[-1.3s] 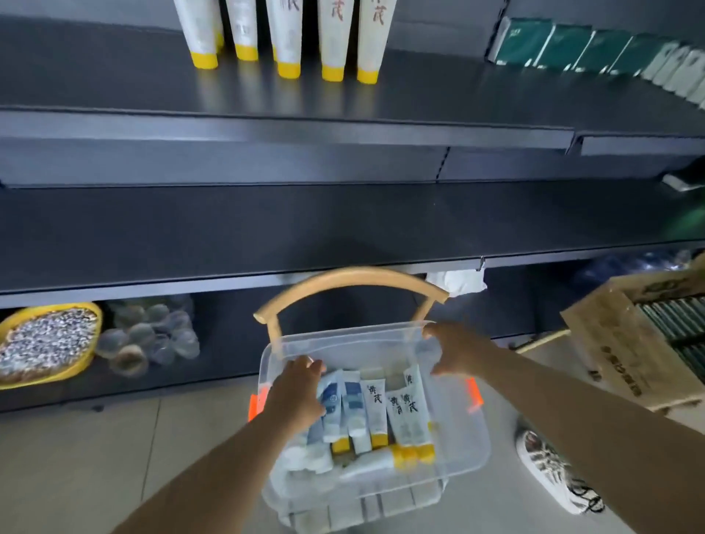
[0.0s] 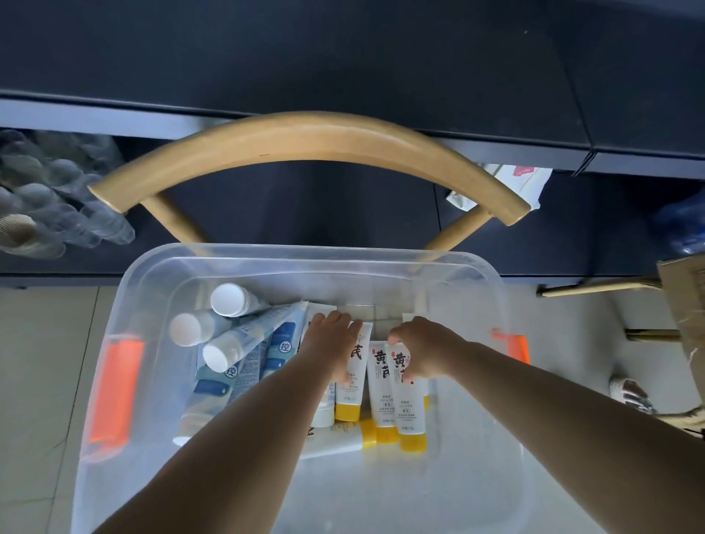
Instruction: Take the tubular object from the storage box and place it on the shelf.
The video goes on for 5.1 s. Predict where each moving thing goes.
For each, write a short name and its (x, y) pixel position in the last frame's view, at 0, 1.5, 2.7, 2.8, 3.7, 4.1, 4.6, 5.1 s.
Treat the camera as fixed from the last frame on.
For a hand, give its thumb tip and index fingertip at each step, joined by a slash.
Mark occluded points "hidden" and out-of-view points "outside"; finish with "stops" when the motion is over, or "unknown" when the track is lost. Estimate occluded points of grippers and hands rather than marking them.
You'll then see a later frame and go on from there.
white tube with yellow cap: (352, 374) (350, 381) (311, 337) (260, 305) hidden hidden hidden hidden
white tube with yellow cap: (410, 394) (410, 399) (472, 400) (516, 378) hidden hidden hidden hidden
left hand: (348, 374)/(360, 315) (330, 336)/(339, 319) (296, 291)/(314, 274) (234, 227)/(269, 194) unknown
right hand: (405, 376)/(388, 335) (428, 358)/(396, 349) (515, 379)/(519, 385) (590, 350)/(584, 346) unknown

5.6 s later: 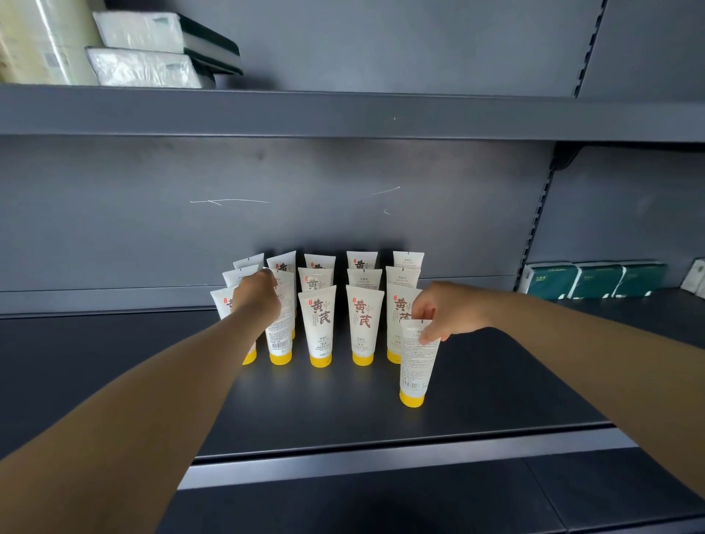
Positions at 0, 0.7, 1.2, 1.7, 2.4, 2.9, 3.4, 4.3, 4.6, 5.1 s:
left hand: (259, 300)/(269, 283) (270, 304)/(270, 283) (270, 306)/(271, 286) (269, 309)/(272, 285) (271, 305)/(273, 285) (264, 370)/(266, 337) outside outside outside outside
right hand: (418, 337)/(411, 330) (417, 338)/(411, 331) (418, 342)/(415, 330) (418, 339)/(414, 329) (420, 338)/(412, 323) (447, 408)/(436, 367) outside outside outside outside

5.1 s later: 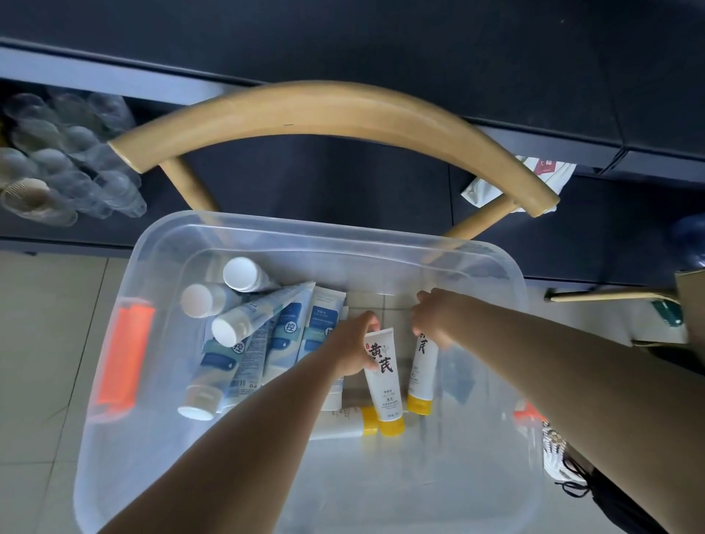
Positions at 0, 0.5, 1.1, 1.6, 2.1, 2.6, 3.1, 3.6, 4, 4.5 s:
white tube with yellow cap: (383, 379) (364, 369) (338, 366) (323, 370) (238, 366) hidden hidden hidden hidden hidden
white tube with yellow cap: (423, 370) (422, 386) (423, 385) (408, 384) (437, 356) hidden hidden hidden hidden hidden
left hand: (375, 367)/(376, 330) (348, 344)/(349, 342) (322, 335)/(326, 329) (308, 330)/(314, 327) (222, 286)/(233, 283) unknown
right hand: (446, 336)/(423, 328) (446, 346)/(428, 348) (450, 343)/(433, 344) (421, 355)/(418, 358) (475, 321)/(467, 329) unknown

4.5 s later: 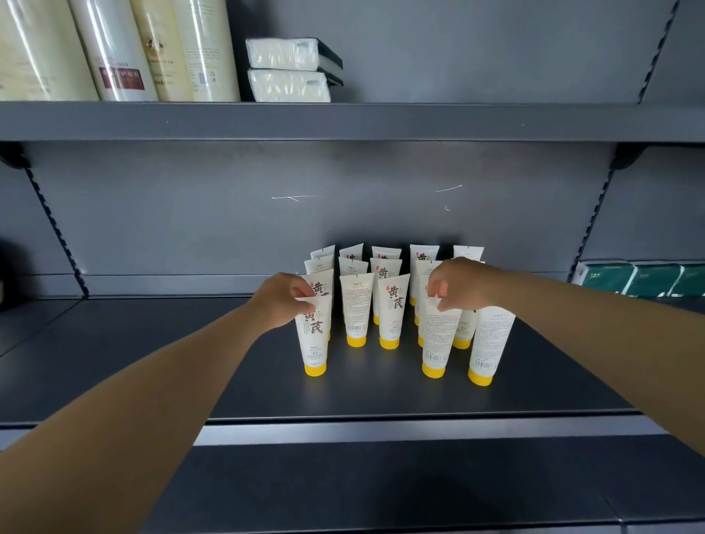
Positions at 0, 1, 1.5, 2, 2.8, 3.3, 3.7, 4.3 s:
left hand: (310, 306)/(312, 295) outside outside outside outside outside outside outside
right hand: (441, 304)/(431, 294) outside outside outside outside outside outside outside

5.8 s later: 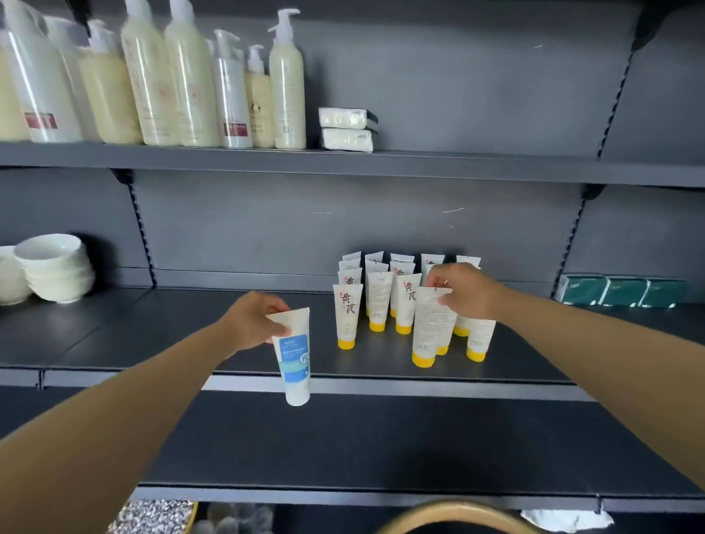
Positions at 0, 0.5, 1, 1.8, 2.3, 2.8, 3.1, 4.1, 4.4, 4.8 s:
white tube with yellow cap: (428, 326) (409, 316) stops
white tube with blue label: (293, 357) (295, 315) (301, 303) (317, 279) stops
left hand: (283, 331)/(287, 322) (289, 293)/(292, 287) (296, 282)/(298, 277) (312, 262)/(314, 257) (315, 263)/(318, 258) (316, 265)/(320, 259) (312, 259)/(316, 242) outside outside outside
right hand: (445, 295)/(428, 293) (423, 291)/(407, 286) (421, 295)/(408, 294) (402, 298)/(401, 284) (404, 296)/(404, 284) (403, 298)/(403, 285) (405, 296)/(403, 280) outside outside outside

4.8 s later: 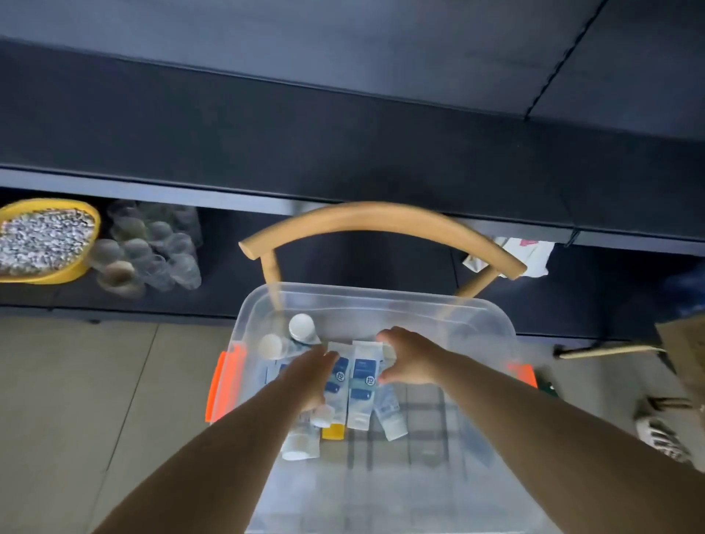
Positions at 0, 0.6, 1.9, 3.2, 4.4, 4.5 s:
white tube with blue label: (335, 382) (334, 383) (335, 423) hidden outside outside
white tube with blue label: (363, 383) (361, 388) (374, 424) hidden outside outside
left hand: (325, 398)/(336, 352) (332, 401)/(351, 340) (338, 400)/(352, 369) unknown
right hand: (376, 378)/(375, 335) (368, 389)/(363, 344) (382, 399)/(370, 371) unknown

